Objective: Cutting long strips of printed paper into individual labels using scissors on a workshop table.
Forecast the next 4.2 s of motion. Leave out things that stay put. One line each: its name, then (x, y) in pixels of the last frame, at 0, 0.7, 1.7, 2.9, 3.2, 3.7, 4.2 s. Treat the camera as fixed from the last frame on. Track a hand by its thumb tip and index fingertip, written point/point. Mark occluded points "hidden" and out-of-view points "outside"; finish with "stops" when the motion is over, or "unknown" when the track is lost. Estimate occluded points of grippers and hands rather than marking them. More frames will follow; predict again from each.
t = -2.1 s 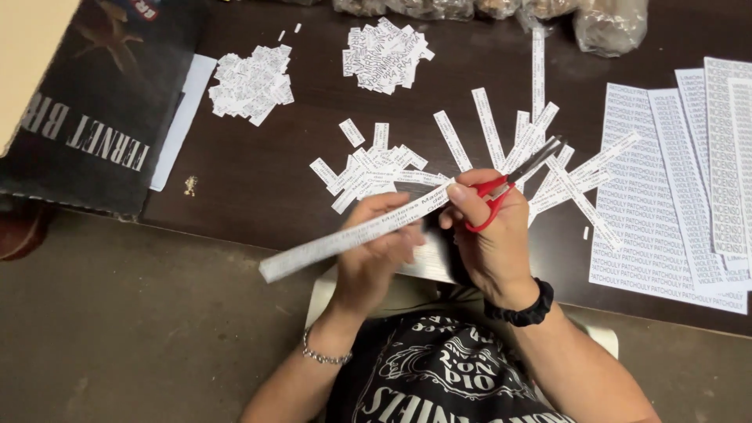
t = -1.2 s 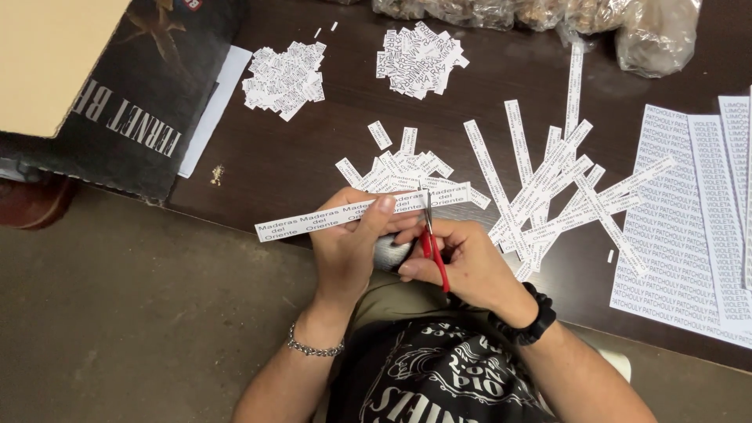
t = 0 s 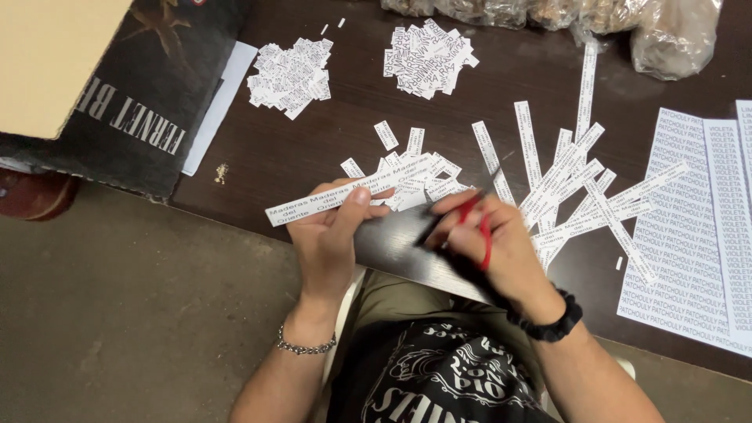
red-handled scissors: (479, 204) (431, 234) (442, 233) (484, 197) (479, 212) (435, 241) (433, 235)
printed paper strip: (349, 194) (381, 203) (380, 189) (405, 216) (402, 186) (424, 201) (407, 198)
left hand: (369, 193)/(370, 208) (411, 195)/(407, 206) (382, 195)/(389, 201) (430, 221)/(428, 215) (386, 193)/(393, 200) (417, 208)/(419, 223) (410, 204)/(414, 220)
right hand: (444, 232)/(438, 204) (396, 265)/(405, 263) (409, 277)/(406, 241) (435, 219)/(446, 187) (435, 245)/(431, 215) (402, 274)/(404, 262) (401, 263)/(404, 260)

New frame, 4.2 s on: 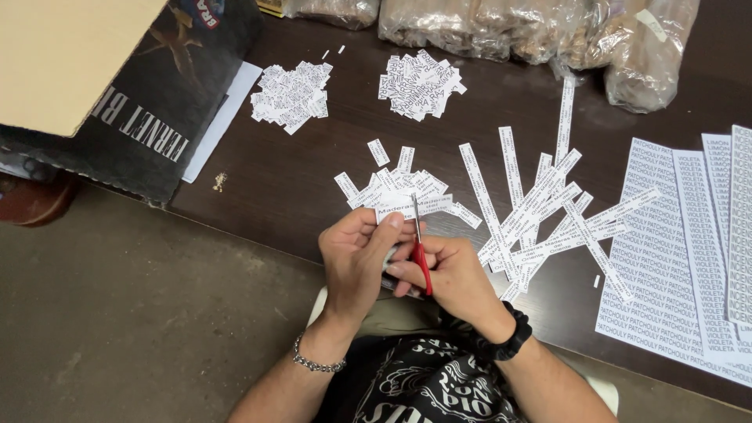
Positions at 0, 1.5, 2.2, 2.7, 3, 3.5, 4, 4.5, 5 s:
red-handled scissors: (418, 244) (628, 343) (598, 244) (547, 236) (454, 252) (425, 252) (426, 248) (458, 233) (511, 215)
printed paper strip: (484, 200) (502, 243) (474, 221) (412, 235) (364, 216) (364, 222) (369, 220) (356, 222) (368, 222)
loose pile of cut paper labels: (396, 187) (373, 172) (381, 188) stops
left hand: (397, 213)/(401, 229) (466, 203)/(467, 218) (460, 226)/(452, 228) (456, 256)/(444, 258) (402, 216)/(409, 235) (413, 220)/(415, 224) (416, 216)/(418, 226) (409, 221)/(409, 225) (386, 218)/(392, 237)
right hand: (387, 270)/(391, 268) (647, 372)/(572, 366) (527, 257)/(546, 223) (488, 250)/(504, 221) (419, 289)/(419, 253) (391, 281)/(391, 265) (393, 277)/(395, 268) (423, 238)/(415, 227) (463, 227)/(465, 207)

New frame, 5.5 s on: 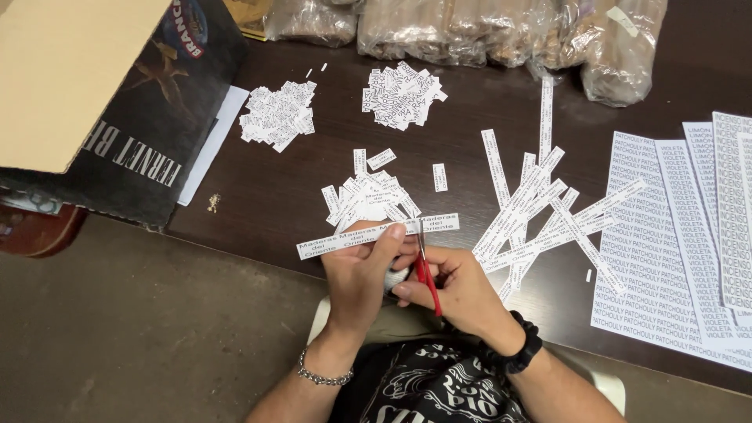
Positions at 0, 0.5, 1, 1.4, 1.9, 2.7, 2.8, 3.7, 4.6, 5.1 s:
red-handled scissors: (422, 260) (422, 259) (470, 219) (479, 232) (421, 261) (473, 226) (482, 226) (413, 261) (570, 264) (607, 293)
printed paper strip: (376, 234) (377, 234) (369, 235) (368, 222) (392, 230) (393, 245) (402, 241) (402, 228) hidden hidden
left hand: (403, 227)/(402, 235) (410, 224)/(408, 234) (414, 227)/(413, 221) (377, 222)/(381, 238) (409, 228)/(409, 239) (417, 245)/(417, 247) (406, 246)/(409, 247) (398, 228)/(400, 237) (431, 261)/(409, 278) (488, 250)/(451, 182)
right hand: (391, 292)/(392, 279) (390, 288)/(391, 277) (423, 235)/(431, 206) (440, 244)/(440, 225) (397, 296)/(402, 286) (424, 244)/(435, 212) (436, 239)/(446, 211) (383, 292)/(392, 288) (613, 273)/(537, 296) (649, 323)/(565, 326)

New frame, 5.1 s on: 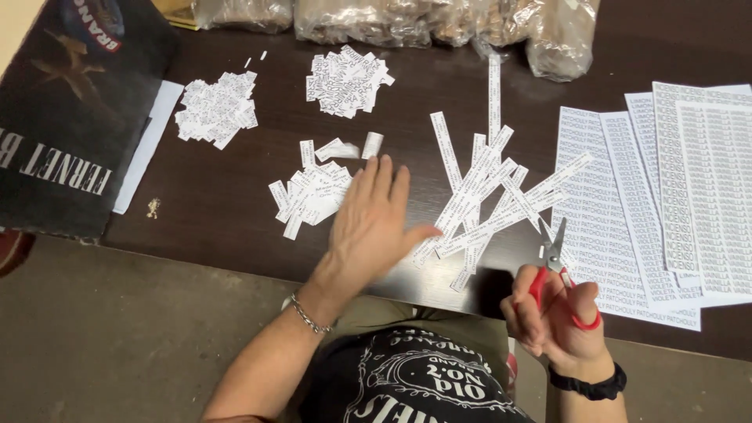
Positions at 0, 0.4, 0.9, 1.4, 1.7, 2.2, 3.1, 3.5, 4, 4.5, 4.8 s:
red-handled scissors: (553, 263) (548, 277) (555, 277) (560, 292) (556, 295) (491, 260) (469, 254) (553, 263) (543, 281) (440, 242) (432, 235)
printed paper strip: (451, 166) (453, 177) (427, 158) (429, 169) (417, 161) (359, 144) (370, 209) (484, 200) (464, 229) (316, 262) (314, 259)
loose pile of cut paper labels: (317, 192) (329, 193) (329, 193) (329, 193) (329, 193) (329, 193) (329, 193) (346, 188) (333, 184) stops
left hand: (444, 230)/(403, 164) (434, 144)/(464, 119) (389, 156)/(385, 157) (392, 153)/(399, 159) (376, 150)/(394, 159) (373, 147)/(366, 173) (399, 249)/(386, 249) (374, 213)/(348, 144) (402, 250)/(377, 236) (341, 251)/(346, 258) (357, 248)/(357, 253)
right hand: (592, 290)/(517, 300) (580, 308)/(507, 313) (586, 303)/(514, 305) (586, 320)/(515, 319) (579, 318)/(513, 320) (457, 297)/(438, 260) (418, 268)/(431, 237) (499, 262)/(515, 247) (477, 278)/(498, 253) (394, 272)/(402, 239) (387, 252)/(397, 220)

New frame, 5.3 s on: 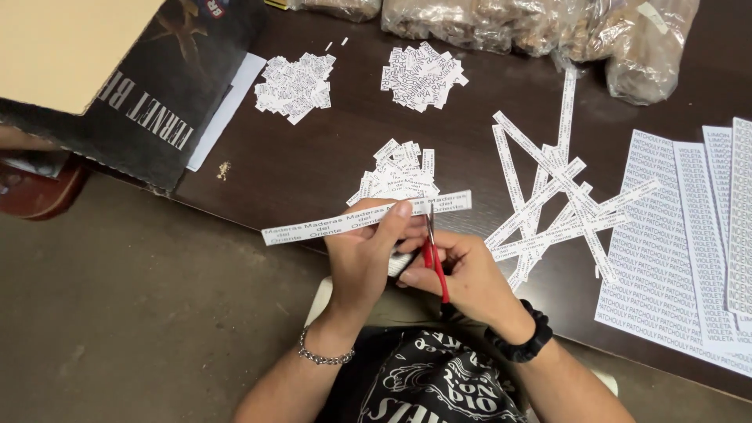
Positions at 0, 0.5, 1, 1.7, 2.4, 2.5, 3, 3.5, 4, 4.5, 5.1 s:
red-handled scissors: (431, 246) (424, 237) (420, 231) (474, 217) (425, 239) (426, 240) (457, 211) (476, 208) (415, 242) (415, 235) (462, 202)
printed paper strip: (367, 216) (361, 212) (358, 205) (347, 201) (381, 207) (381, 207) (364, 213) (366, 206) (384, 203) (388, 205) (383, 214)
left hand: (412, 204)/(413, 212) (410, 199)/(410, 208) (402, 189)/(404, 202) (370, 195)/(372, 212) (413, 199)/(414, 217) (411, 194)/(417, 216) (407, 195)/(407, 206) (381, 213)/(383, 226) (396, 209)/(404, 223) (400, 211)/(402, 227) (406, 214)/(410, 203)
right hand: (400, 278)/(400, 258) (388, 266)/(398, 265) (392, 260)/(394, 254) (433, 231)/(434, 212) (393, 268)/(399, 265) (394, 267)/(399, 264) (420, 226)/(421, 202) (435, 226)/(438, 201) (388, 275)/(389, 255) (383, 265)/(384, 255) (414, 220)/(424, 189)

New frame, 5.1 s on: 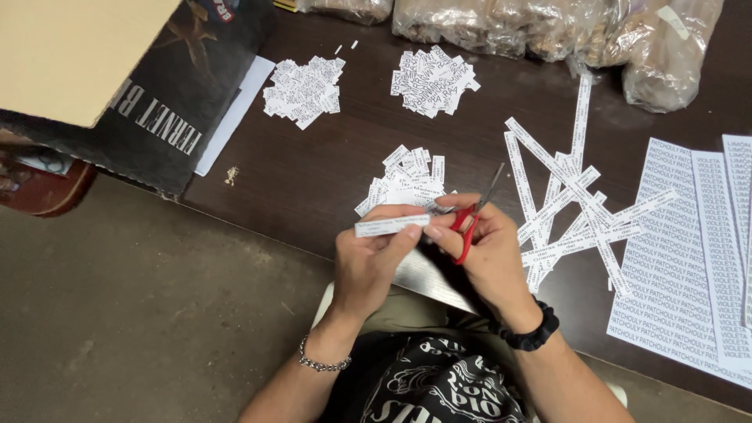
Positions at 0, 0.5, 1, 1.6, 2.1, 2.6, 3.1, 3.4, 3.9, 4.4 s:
red-handled scissors: (474, 213) (449, 250) (433, 256) (439, 233) (664, 313) (616, 326) (603, 321) (648, 301) (473, 269) (459, 258)
printed paper strip: (394, 224) (399, 203) (424, 221) (410, 203) hidden hidden hidden hidden hidden hidden
printed paper strip: (551, 165) (551, 165) (551, 165) (551, 165) (551, 165) (567, 183) (589, 159) (539, 61) (419, 226) (409, 222)
left hand: (417, 226)/(421, 214) (380, 206)/(386, 216) (416, 219)/(416, 227) (409, 198)/(408, 215) (474, 284)/(474, 254) (535, 146)/(558, 162) (545, 147)/(546, 145) (504, 108)/(507, 95) (458, 221)/(454, 225) (453, 217)/(448, 227)
right hand: (425, 231)/(435, 199) (416, 284)/(414, 253) (400, 285)/(410, 285) (443, 233)/(412, 254) (702, 356)/(613, 339) (640, 370)/(566, 345) (622, 348)/(558, 347) (652, 331)/(577, 305) (434, 305)/(438, 270) (424, 287)/(425, 266)

